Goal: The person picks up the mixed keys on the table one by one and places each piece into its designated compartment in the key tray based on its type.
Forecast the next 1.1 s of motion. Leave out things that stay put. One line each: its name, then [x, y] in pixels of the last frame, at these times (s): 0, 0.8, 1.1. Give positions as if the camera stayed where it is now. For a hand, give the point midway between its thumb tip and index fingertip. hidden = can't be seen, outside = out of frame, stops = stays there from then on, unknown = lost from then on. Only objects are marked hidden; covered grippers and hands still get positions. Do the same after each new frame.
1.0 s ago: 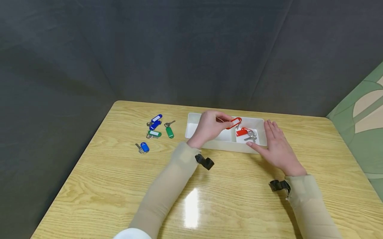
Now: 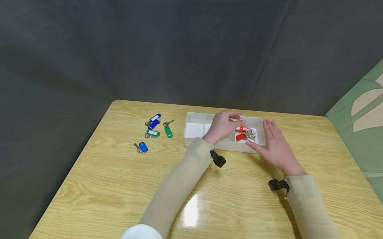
left hand: [248, 118] [243, 112] unknown

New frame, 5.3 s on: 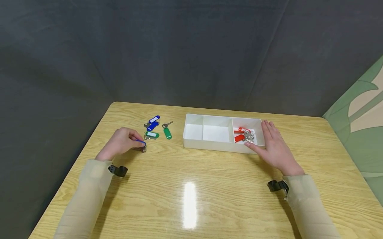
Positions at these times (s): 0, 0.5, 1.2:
key with light blue tag: [142, 144] [144, 137] [150, 132]
left hand: [148, 144] [150, 138] [157, 132]

